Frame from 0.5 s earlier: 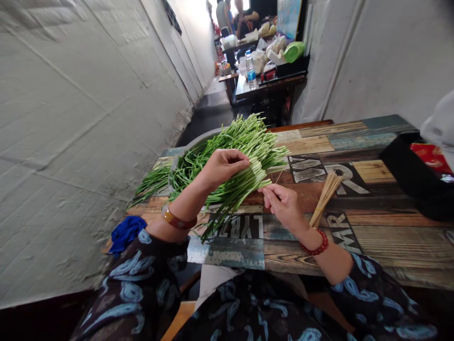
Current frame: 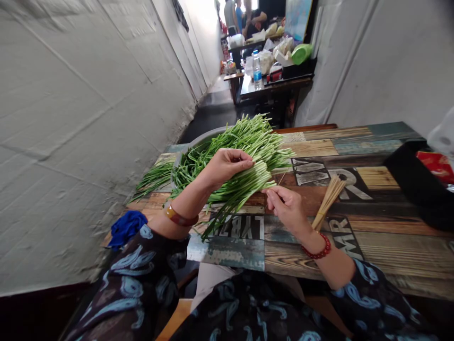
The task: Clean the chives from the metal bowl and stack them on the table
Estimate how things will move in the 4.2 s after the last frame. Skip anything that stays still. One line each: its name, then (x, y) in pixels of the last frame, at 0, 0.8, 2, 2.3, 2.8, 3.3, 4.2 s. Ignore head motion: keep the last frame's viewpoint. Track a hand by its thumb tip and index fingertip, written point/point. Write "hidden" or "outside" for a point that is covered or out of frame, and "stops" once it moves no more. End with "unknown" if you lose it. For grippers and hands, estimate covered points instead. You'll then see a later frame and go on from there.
left hand: (257, 165)/(252, 167) (258, 168)/(253, 169) (255, 169)/(252, 172) (258, 170)/(256, 170) (263, 176)/(259, 176) (265, 171)/(252, 176) (273, 181)/(250, 179)
right hand: (268, 191)/(260, 194) (268, 191)/(260, 196) (267, 192)/(261, 198) (265, 191)/(261, 196) (267, 188)/(260, 189) (271, 186)/(266, 192) (269, 186)/(270, 187)

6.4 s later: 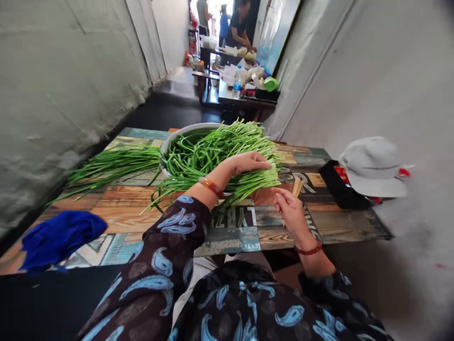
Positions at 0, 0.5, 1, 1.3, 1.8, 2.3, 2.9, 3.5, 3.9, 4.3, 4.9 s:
bamboo skewer of chives: (245, 185) (251, 179) (267, 160) (268, 125) hidden (207, 185) (228, 185) stops
left hand: (271, 169)/(258, 172) (276, 176)/(264, 173) (258, 123)/(252, 120) (205, 223)/(208, 215) (204, 256)/(211, 242) (234, 233)/(236, 220) (259, 215)/(256, 217) (255, 213)/(253, 217) (256, 215)/(255, 216) (245, 198)/(244, 205) (247, 195)/(243, 207)
right hand: (274, 193)/(269, 189) (274, 187)/(268, 190) (297, 170)/(284, 171) (306, 124)/(298, 130) unknown

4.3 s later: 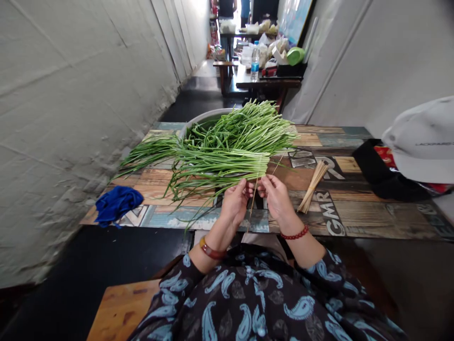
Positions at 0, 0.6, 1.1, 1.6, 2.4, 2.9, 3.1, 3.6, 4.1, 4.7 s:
bamboo skewer of chives: (228, 167) (229, 166) (229, 166) (229, 166) (229, 165) (229, 167) (227, 166) (230, 163) (219, 163) (214, 168)
left hand: (249, 178)/(249, 186) (250, 175)/(249, 188) (258, 174)/(250, 188) (251, 176)/(250, 185) (207, 172)/(209, 182) (259, 181)/(262, 187) (261, 170)/(266, 177) (245, 194)/(249, 175) (249, 168)/(255, 152) (253, 167)/(258, 152)
right hand: (259, 178)/(259, 181) (255, 192)/(252, 193) (254, 194)/(253, 197) (254, 193)/(253, 196) (253, 194)/(252, 196) (253, 194)/(252, 197) (252, 196)/(251, 200) (252, 194)/(251, 199) (251, 196)/(251, 201) (252, 193)/(252, 193)

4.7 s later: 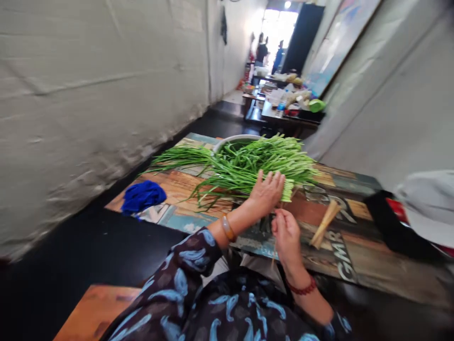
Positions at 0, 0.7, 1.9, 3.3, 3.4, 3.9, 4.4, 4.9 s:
bamboo skewer of chives: (245, 182) (234, 218) (211, 249) (223, 244) (224, 243) (227, 247) (229, 249) (231, 250)
left hand: (280, 189)/(285, 177) (260, 234)/(215, 159) (204, 239)/(219, 221) (206, 231)/(220, 214) (207, 232)/(221, 219) (214, 230)/(223, 219) (233, 238)/(247, 218) (239, 234)/(248, 214)
right hand: (279, 212)/(275, 212) (278, 264)/(263, 252) (259, 214)/(253, 216) (270, 216)/(266, 221) (270, 216)/(265, 221) (270, 217)/(265, 223) (267, 222)/(261, 227) (266, 219)/(262, 223)

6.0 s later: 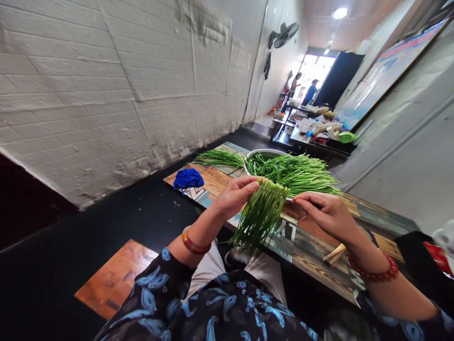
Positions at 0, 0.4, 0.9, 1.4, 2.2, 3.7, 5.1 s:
bamboo skewer of chives: (261, 208) (263, 211) (262, 209) (263, 210) (258, 214) (243, 206) (242, 197)
left hand: (263, 187)/(268, 185) (265, 186)/(264, 189) (264, 190)/(264, 191) (267, 190)/(267, 192) (262, 194)/(264, 196) (240, 174)/(239, 176) (240, 175)/(240, 177)
right hand: (297, 201)/(291, 205) (296, 202)/(291, 206) (298, 202)/(292, 206) (297, 204)/(292, 209) (291, 206)/(287, 211) (267, 202)/(266, 208) (264, 187)/(266, 194)

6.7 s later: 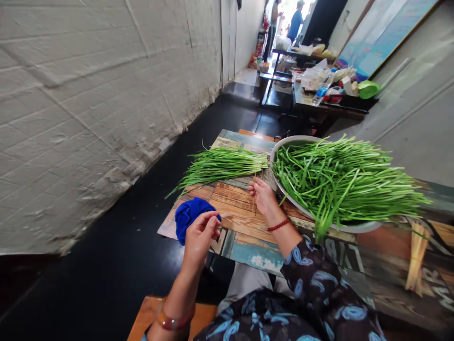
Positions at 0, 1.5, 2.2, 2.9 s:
left hand: (217, 216)/(218, 214) (252, 172)/(256, 161) (253, 176)/(257, 163) (250, 172)/(254, 161)
right hand: (250, 184)/(254, 179) (254, 193)/(255, 195) (258, 199)/(260, 193) (258, 198)/(254, 187)

